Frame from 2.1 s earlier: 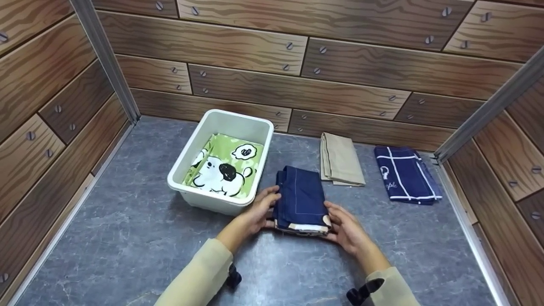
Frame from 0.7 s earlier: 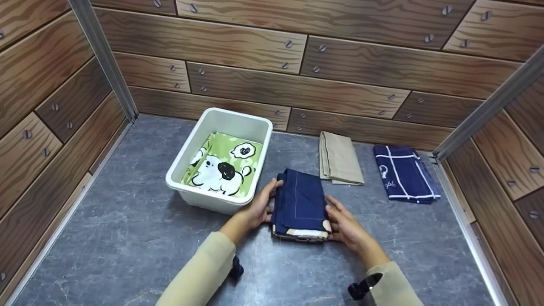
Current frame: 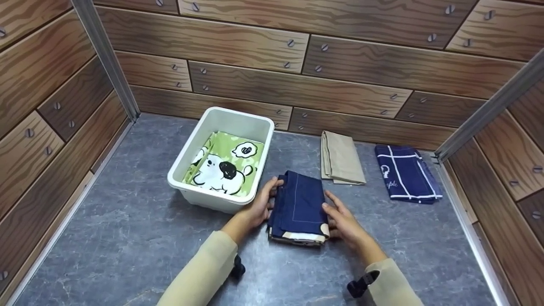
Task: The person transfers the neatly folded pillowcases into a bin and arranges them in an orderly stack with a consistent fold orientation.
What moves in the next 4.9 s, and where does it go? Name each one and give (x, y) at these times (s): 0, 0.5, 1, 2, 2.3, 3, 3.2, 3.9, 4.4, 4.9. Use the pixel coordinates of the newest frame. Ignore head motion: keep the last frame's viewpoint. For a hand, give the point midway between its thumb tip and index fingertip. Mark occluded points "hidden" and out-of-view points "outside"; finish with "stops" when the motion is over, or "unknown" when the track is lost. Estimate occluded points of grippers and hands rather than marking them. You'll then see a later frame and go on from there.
folded navy pillowcase with cream edge: (299, 208) (299, 209) (300, 209) (300, 210) (301, 210) (307, 206) (308, 204) (309, 194) (307, 188) (304, 179)
left hand: (288, 184) (288, 185) (289, 186) (292, 201) (293, 201) (299, 197) (300, 195) (300, 185) (297, 178) (291, 170)
right hand: (331, 200) (328, 199) (329, 197) (326, 208) (326, 210) (334, 206) (336, 205) (337, 196) (336, 189) (332, 180)

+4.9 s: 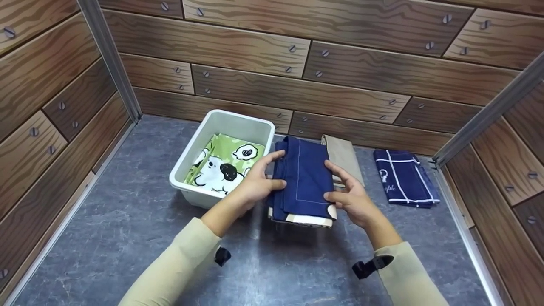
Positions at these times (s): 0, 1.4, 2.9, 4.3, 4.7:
folded navy pillowcase with cream edge: (303, 181) (273, 168) (245, 160) (232, 155) (231, 154)
left hand: (292, 172) (262, 160) (234, 152) (225, 148) (223, 147)
right hand: (332, 183) (303, 170) (276, 162) (265, 158) (264, 157)

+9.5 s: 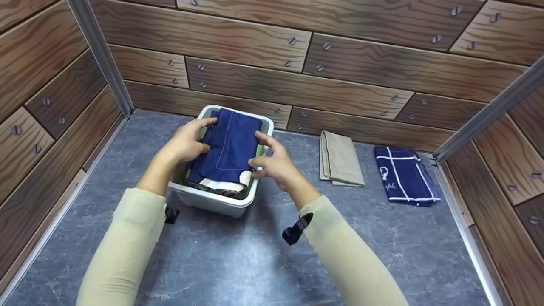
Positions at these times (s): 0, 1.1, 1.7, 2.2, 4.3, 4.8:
folded navy pillowcase with cream edge: (229, 150) (236, 167) (237, 163) (237, 162) hidden (228, 162)
left hand: (221, 138) (249, 165) (257, 178) (258, 185) unknown
right hand: (261, 153) (269, 154) (275, 157) (275, 157) (342, 189) (342, 189)

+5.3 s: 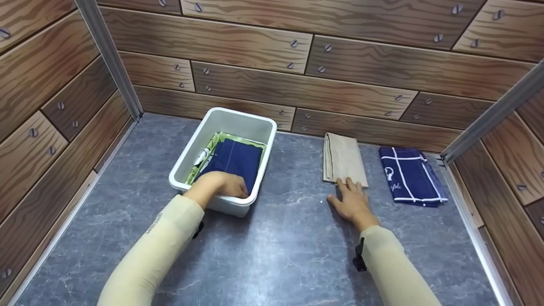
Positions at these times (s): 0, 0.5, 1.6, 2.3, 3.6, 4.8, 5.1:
folded beige pillowcase: (344, 161) (342, 166) (330, 179) (324, 183) (321, 188) (321, 192) (321, 192)
left hand: (254, 203) (268, 177) (322, 218) (321, 221) (318, 225) (305, 188) (302, 187)
right hand: (340, 189) (337, 196) (325, 215) (321, 221) (325, 218) (356, 194) (357, 193)

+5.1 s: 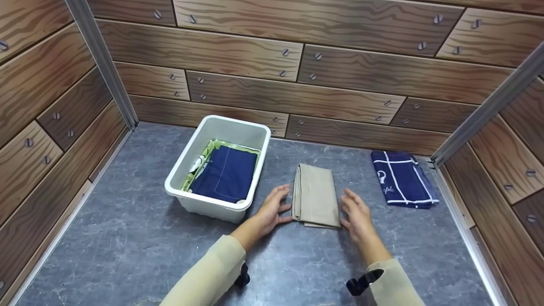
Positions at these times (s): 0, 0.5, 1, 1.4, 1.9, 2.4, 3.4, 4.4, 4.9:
folded beige pillowcase: (315, 196) (316, 196) (316, 197) (314, 196) (315, 196) (316, 195) (317, 206) (313, 209) (311, 208)
left hand: (297, 191) (293, 189) (295, 189) (296, 189) (298, 189) (301, 190) (301, 189) (306, 188) (307, 187)

